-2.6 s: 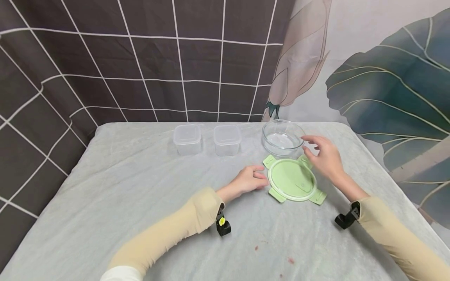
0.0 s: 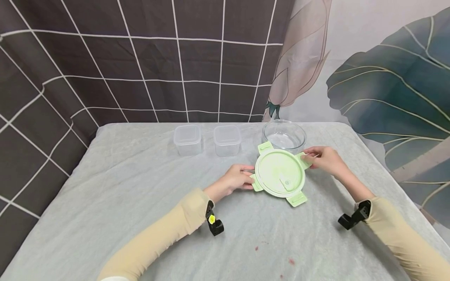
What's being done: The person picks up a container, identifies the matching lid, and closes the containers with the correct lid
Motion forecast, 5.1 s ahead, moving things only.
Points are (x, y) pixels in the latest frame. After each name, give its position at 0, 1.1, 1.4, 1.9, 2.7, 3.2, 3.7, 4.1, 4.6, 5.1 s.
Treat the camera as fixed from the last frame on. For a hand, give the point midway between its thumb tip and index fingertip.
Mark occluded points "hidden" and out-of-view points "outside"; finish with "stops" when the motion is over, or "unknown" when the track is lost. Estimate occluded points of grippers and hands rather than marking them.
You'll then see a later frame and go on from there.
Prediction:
round green lid with flaps: (280, 173) (282, 155) (285, 145) (288, 131) (290, 111) (290, 112) (291, 119) (289, 125) (287, 128) (286, 131)
left hand: (259, 176) (259, 161) (263, 151) (264, 136) (267, 118) (267, 119) (272, 128) (273, 133) (274, 138) (274, 141)
right hand: (307, 155) (312, 137) (318, 127) (323, 116) (327, 100) (324, 105) (322, 111) (317, 120) (315, 125) (314, 129)

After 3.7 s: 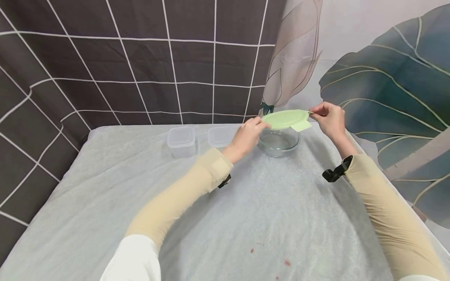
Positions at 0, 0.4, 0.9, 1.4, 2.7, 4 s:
round green lid with flaps: (285, 119) (282, 125) (281, 129) (280, 132) (279, 133) (275, 138)
round glass bowl: (278, 140) (278, 140) (278, 140) (278, 140) (278, 151) (272, 155)
left hand: (266, 128) (267, 134) (268, 138) (268, 142) (259, 136) (258, 139)
right hand: (315, 111) (310, 120) (309, 125) (307, 129) (303, 127) (300, 136)

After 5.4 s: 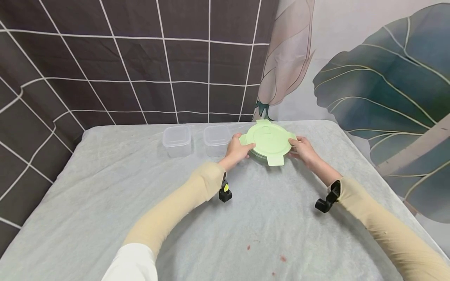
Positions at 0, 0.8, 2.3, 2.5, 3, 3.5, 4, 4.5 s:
left hand: (249, 138) (249, 138) (249, 139) (249, 139) (252, 139) (277, 139) (278, 142) (277, 142)
right hand: (292, 138) (291, 139) (292, 139) (292, 139) (292, 139) (291, 122) (275, 116) (267, 121)

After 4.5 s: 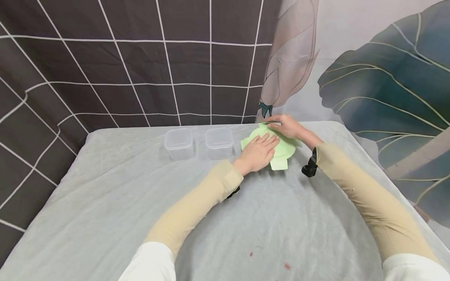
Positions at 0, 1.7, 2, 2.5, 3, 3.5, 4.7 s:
right hand: (270, 122) (267, 128) (267, 128) (266, 128) (267, 129) (267, 129) (261, 130)

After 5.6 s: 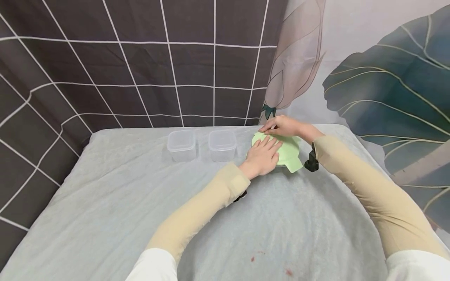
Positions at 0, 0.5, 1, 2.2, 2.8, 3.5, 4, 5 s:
right hand: (266, 133) (273, 129) (290, 127) (288, 134) (288, 134) (289, 134) (290, 135) (295, 144)

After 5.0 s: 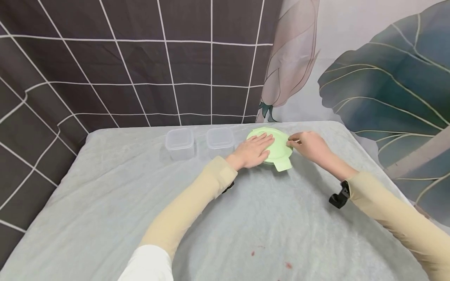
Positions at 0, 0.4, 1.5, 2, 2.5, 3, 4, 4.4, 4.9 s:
right hand: (292, 141) (283, 152) (279, 166) (275, 164) (274, 163) (274, 160) (274, 161) (272, 162) (273, 157)

